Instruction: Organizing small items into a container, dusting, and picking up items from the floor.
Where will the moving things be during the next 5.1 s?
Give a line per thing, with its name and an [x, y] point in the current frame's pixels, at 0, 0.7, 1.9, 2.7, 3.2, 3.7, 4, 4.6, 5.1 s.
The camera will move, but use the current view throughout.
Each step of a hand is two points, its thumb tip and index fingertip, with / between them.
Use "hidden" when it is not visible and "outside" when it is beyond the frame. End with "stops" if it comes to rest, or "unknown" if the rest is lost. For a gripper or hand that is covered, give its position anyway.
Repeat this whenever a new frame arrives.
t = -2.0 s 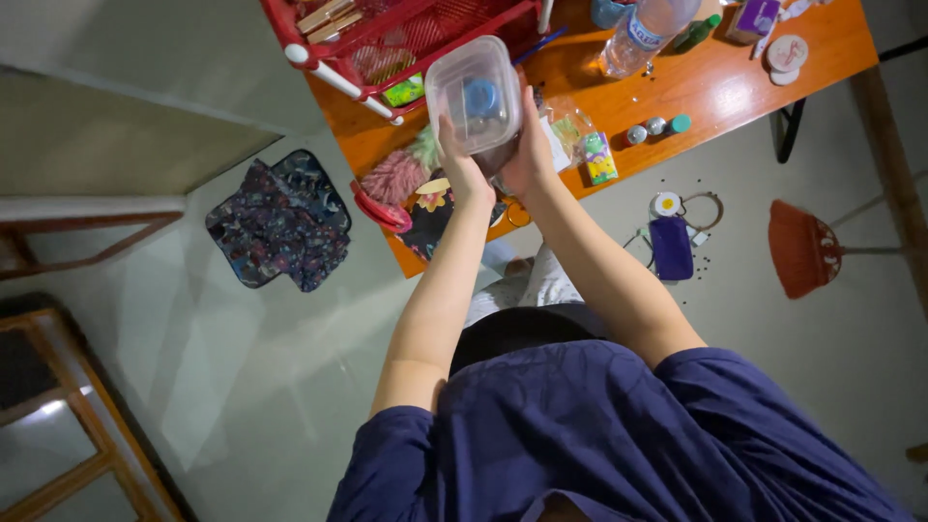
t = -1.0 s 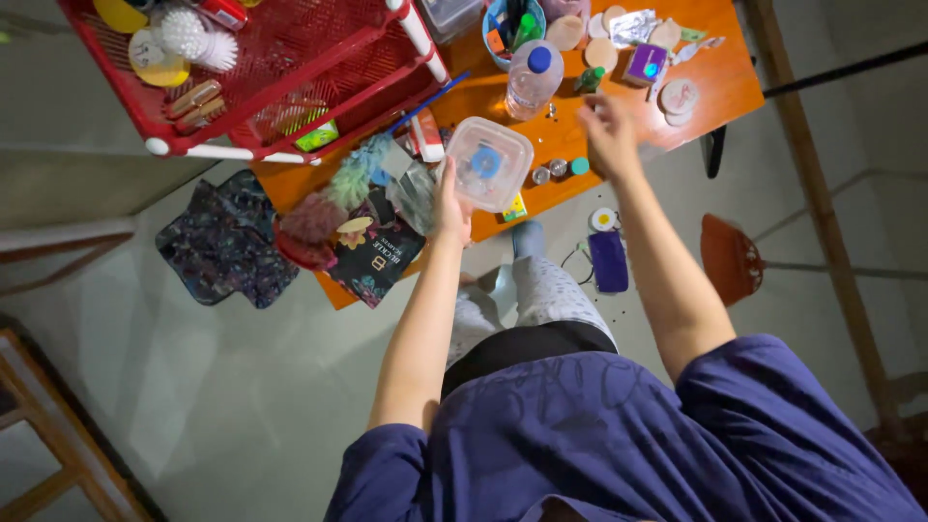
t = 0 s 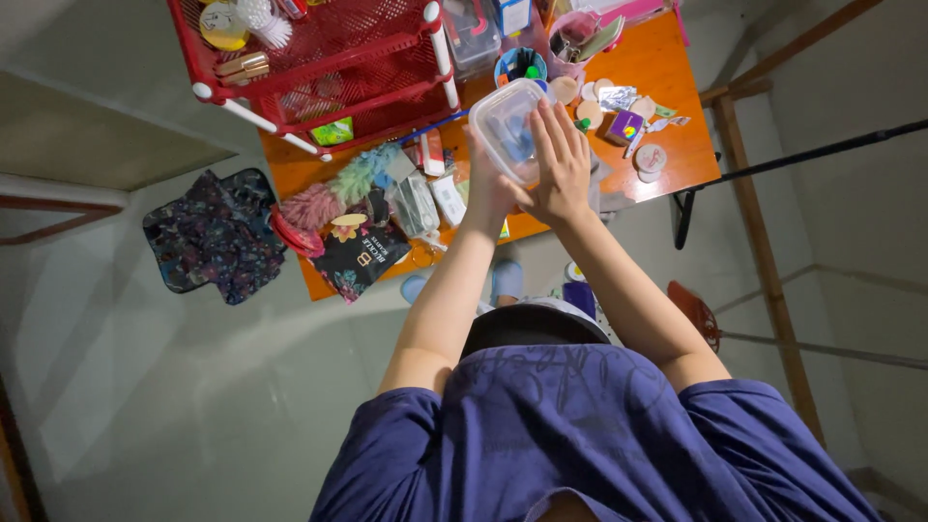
clear plastic container with hinged lid: [513, 132] [515, 122] [534, 130] [493, 125] [470, 109] [474, 119] [487, 140] [517, 150] [518, 153]
left hand: [462, 125]/[515, 103] [482, 129]/[505, 109] [511, 134]/[504, 115] [453, 132]/[470, 105] [423, 118]/[442, 80] [413, 117]/[445, 83] [428, 123]/[480, 101] [458, 124]/[513, 111] [463, 129]/[510, 127]
right hand: [498, 176]/[537, 109] [488, 140]/[513, 96] [500, 135]/[490, 78] [492, 135]/[478, 82] [482, 136]/[497, 92] [540, 92]/[529, 41] [627, 55]/[632, 9] [556, 103]/[558, 87] [504, 150]/[492, 143]

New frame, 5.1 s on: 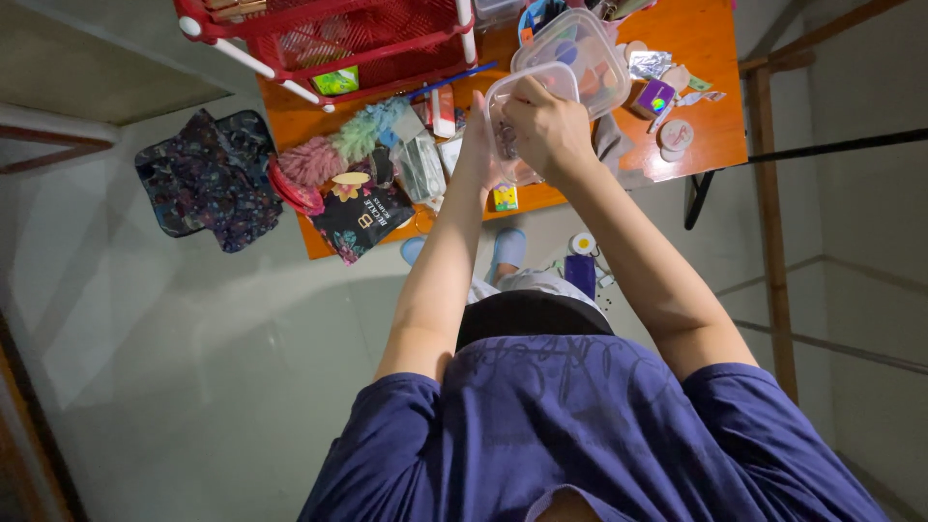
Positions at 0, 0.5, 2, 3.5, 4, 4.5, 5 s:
clear plastic container with hinged lid: [531, 122] [533, 125] [538, 130] [544, 130] [520, 122] [472, 165] [483, 164]
left hand: [473, 92]/[524, 92] [471, 91]/[531, 86] [480, 99]/[537, 92] [488, 92]/[557, 93] [464, 94]/[524, 82] [426, 143]/[475, 134] [437, 142]/[486, 136]
right hand: [517, 118]/[504, 110] [555, 91]/[562, 76] [549, 136]/[543, 124] [597, 134]/[574, 138] [641, 92]/[617, 77] [607, 143]/[606, 131] [593, 115]/[596, 109]

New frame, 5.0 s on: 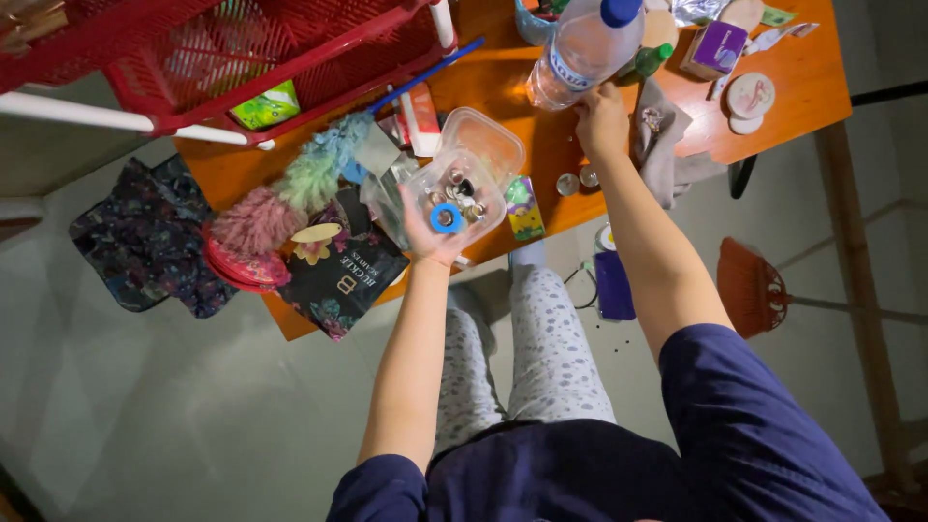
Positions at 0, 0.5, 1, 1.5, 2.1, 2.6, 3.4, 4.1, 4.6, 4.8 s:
clear plastic container with hinged lid: [455, 197] [520, 228] [548, 280] [531, 283] [512, 231] [531, 233] [542, 235] [541, 238] [527, 245] [528, 246]
purple pouch: [613, 286] [613, 286] [613, 286] [613, 286] [576, 264] [597, 260] [614, 282] stops
left hand: [397, 183]/[452, 165] [498, 195]/[531, 197] [505, 238]/[562, 249] [502, 253]/[543, 258] [488, 217]/[514, 210] [507, 219]/[535, 213] [528, 221]/[542, 210] [523, 219]/[545, 221] [511, 223]/[529, 226] [512, 221]/[529, 223]
right hand: [578, 107]/[580, 99] [558, 237]/[561, 221] [714, 342]/[714, 335] [654, 310]/[656, 304] [563, 275]/[590, 265] [547, 269]/[553, 269] [569, 296]/[572, 301] [524, 284]/[523, 284] [558, 264]/[565, 260] [585, 263]/[589, 263]

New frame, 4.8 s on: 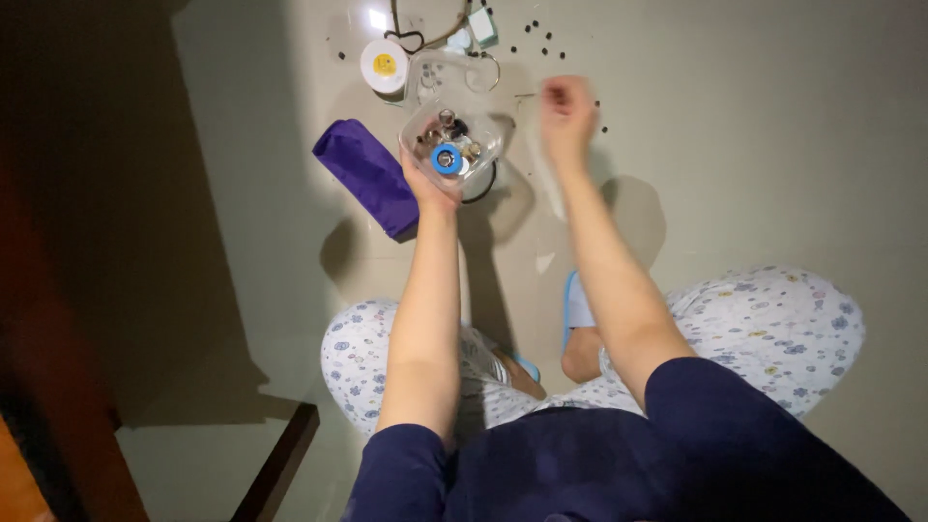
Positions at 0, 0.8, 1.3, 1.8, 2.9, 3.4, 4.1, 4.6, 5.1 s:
clear plastic container with hinged lid: [451, 144] [448, 145] [478, 134] [483, 152] [481, 143] [482, 150] [478, 158] [481, 157] [476, 150]
left hand: [401, 137]/[427, 118] [398, 137]/[432, 118] [425, 134]/[449, 112] [434, 146]/[459, 122] [432, 137]/[455, 118] [430, 147]/[457, 127] stops
right hand: [547, 90]/[548, 85] [594, 105]/[596, 102] [482, 75]/[481, 63] [639, 61]/[638, 38] [602, 119]/[596, 114] [512, 115]/[498, 105] [588, 85]/[581, 83] [581, 89]/[583, 82] [504, 74]/[505, 70]

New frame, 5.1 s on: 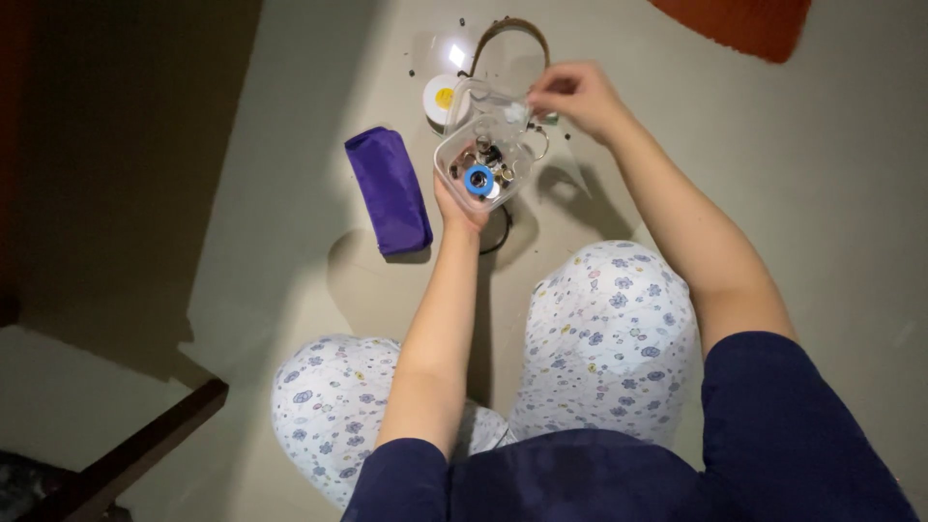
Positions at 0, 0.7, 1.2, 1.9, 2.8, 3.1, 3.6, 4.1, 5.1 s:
clear plastic container with hinged lid: [483, 164] [476, 163] [471, 160] [469, 157] [472, 155] [473, 154] [467, 152] [455, 147] [452, 154]
thin gold bangle: [534, 142] [534, 142] [534, 142] [534, 142] [534, 142] [534, 142] [544, 143] [578, 61] hidden
left hand: [438, 156]/[463, 141] [419, 158]/[459, 143] [419, 155]/[452, 138] [417, 153]/[451, 136] [420, 154]/[451, 136] [419, 153]/[450, 135] [413, 153]/[445, 132] [403, 151]/[430, 131] [404, 156]/[429, 133]
right hand: [533, 101]/[533, 98] [499, 132]/[498, 128] [560, 139]/[560, 133] [557, 127]/[557, 124] [542, 110]/[541, 103] [497, 124]/[490, 113] [556, 148]/[549, 140] [589, 53]/[584, 58] [571, 108]/[575, 72]

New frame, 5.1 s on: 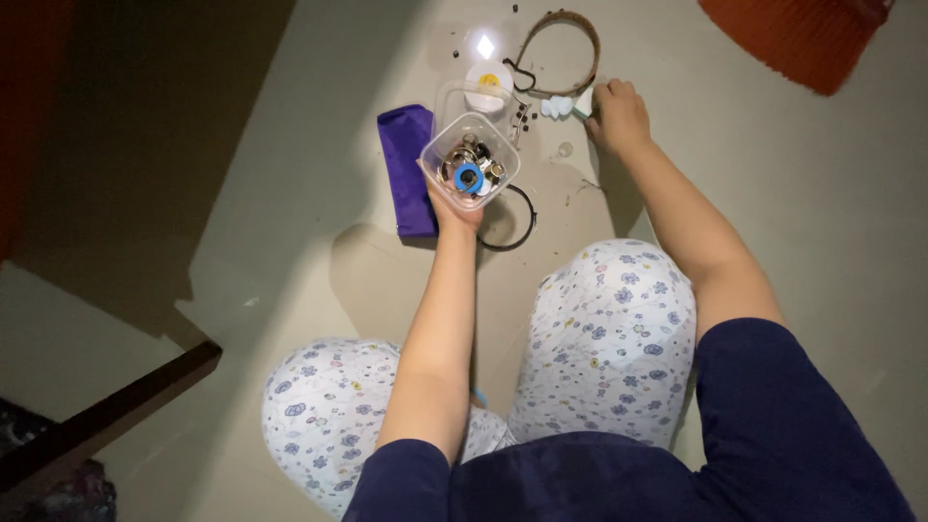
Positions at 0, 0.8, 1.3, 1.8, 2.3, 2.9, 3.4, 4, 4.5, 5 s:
clear plastic container with hinged lid: [470, 161] [466, 157] [463, 162] [463, 159] [463, 157] [472, 149] [465, 142] [460, 150] [458, 146] [455, 141]
small white and green block: [589, 110] [593, 178] stops
left hand: [422, 158]/[449, 139] [416, 157]/[441, 136] [414, 158]/[451, 142] [413, 158]/[446, 139] [412, 155]/[445, 136] [412, 157]/[449, 132] [426, 146]/[444, 127] [424, 155]/[439, 133] [423, 151]/[437, 129] [420, 147]/[437, 124]
right hand: [589, 129]/[596, 95] [578, 142]/[579, 131] [601, 89]/[595, 80] [618, 74]/[621, 71] [607, 94]/[617, 81] [540, 83]/[529, 83] [513, 71]/[496, 67] [544, 123]/[543, 107] [556, 119]/[549, 98] [606, 93]/[605, 83]

